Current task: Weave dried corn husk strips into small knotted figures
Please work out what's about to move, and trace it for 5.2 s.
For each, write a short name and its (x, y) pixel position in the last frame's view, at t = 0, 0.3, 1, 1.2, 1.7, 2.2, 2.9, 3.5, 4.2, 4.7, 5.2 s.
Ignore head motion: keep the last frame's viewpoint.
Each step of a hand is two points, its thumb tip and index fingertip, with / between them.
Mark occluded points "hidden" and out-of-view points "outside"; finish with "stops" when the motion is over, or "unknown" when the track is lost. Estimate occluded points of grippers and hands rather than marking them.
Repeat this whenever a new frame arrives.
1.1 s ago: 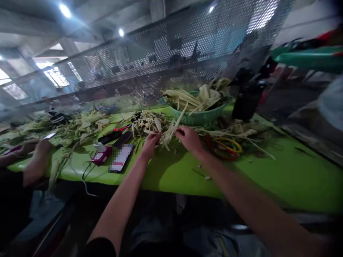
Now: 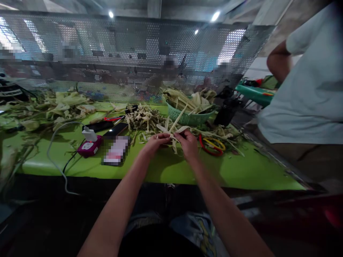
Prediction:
left hand: (171, 139)/(170, 137) (172, 138)/(169, 138) (169, 134)/(165, 137) (171, 137)/(169, 139) (169, 136)/(166, 138) (165, 134)/(164, 133) (170, 137)/(167, 135) (167, 134)/(163, 135) (171, 137)/(170, 138) (170, 136)/(170, 135) (171, 142)/(171, 144)
right hand: (176, 133)/(176, 134) (174, 134)/(174, 135) (172, 135)/(172, 138) (174, 135)/(172, 135) (173, 136)/(172, 135) (167, 144)/(162, 141) (175, 136)/(175, 136) (171, 139)/(171, 136) (175, 135)/(177, 133) (174, 135)/(173, 134) (171, 138)/(172, 137)

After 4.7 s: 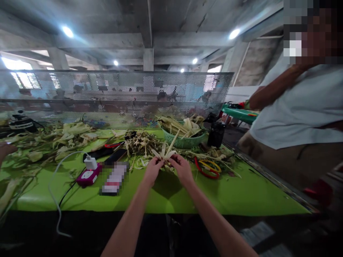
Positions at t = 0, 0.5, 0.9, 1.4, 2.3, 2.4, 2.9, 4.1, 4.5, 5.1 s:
left hand: (165, 161)/(165, 160) (167, 166)/(167, 168) (169, 166)/(170, 167) (167, 165)/(170, 166) (166, 167)/(165, 167) (165, 166)/(165, 165) (165, 167)/(165, 167) (164, 163)/(163, 163) stops

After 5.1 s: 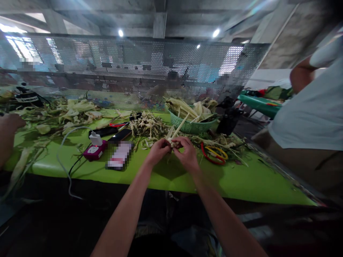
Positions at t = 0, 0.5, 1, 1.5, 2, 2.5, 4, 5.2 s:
left hand: (170, 148)/(170, 147) (169, 150)/(169, 148) (172, 148)/(169, 145) (169, 148)/(170, 147) (169, 144)/(172, 143) (171, 143)/(173, 142) (173, 146)/(176, 146) (177, 146)/(177, 151)
right hand: (175, 147)/(172, 141) (177, 147)/(176, 142) (174, 146)/(172, 144) (174, 146)/(172, 144) (177, 144)/(178, 136) (176, 143)/(175, 142) (181, 141)/(180, 144) (178, 143)/(177, 145)

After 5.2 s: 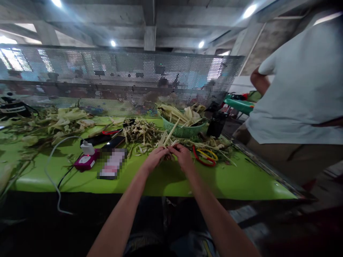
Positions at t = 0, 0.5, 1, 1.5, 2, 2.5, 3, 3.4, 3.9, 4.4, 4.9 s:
left hand: (169, 150)/(170, 155) (168, 148)/(169, 156) (162, 144)/(163, 149) (161, 143)/(160, 149) (171, 152)/(170, 156) (173, 158)/(173, 161) (166, 149)/(166, 153) (168, 153)/(165, 155) (168, 149)/(167, 146) (166, 148)/(165, 148) (165, 148)/(163, 148)

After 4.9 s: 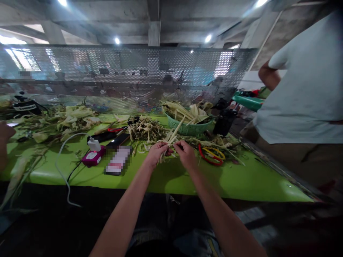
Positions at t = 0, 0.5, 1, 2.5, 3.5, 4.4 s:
left hand: (170, 145)/(169, 146) (168, 144)/(163, 142) (170, 145)/(168, 141) (169, 143)/(169, 149) (175, 151)/(174, 154) (171, 144)/(171, 145)
right hand: (175, 145)/(175, 147) (170, 148)/(169, 146) (169, 150)/(169, 149) (175, 145)/(174, 146) (177, 144)/(178, 137) (175, 145)/(175, 144)

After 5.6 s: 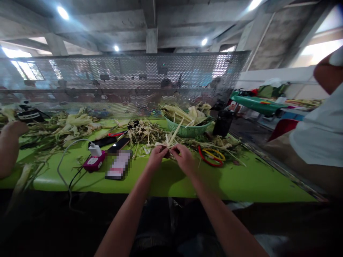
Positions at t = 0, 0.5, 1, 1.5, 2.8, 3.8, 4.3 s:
knotted corn husk strip figure: (168, 146) (168, 146) (168, 146) (169, 147) (168, 147) (166, 146) (160, 148)
left hand: (170, 148)/(169, 151) (168, 147)/(167, 152) (170, 148)/(167, 150) (168, 147)/(170, 147) (169, 151)/(168, 150) (163, 143)/(161, 147) (157, 139)/(155, 142)
right hand: (171, 149)/(172, 152) (171, 149)/(173, 151) (172, 149)/(173, 150) (170, 151)/(170, 151) (172, 150)/(171, 150) (174, 148)/(174, 145) (162, 163)/(162, 165)

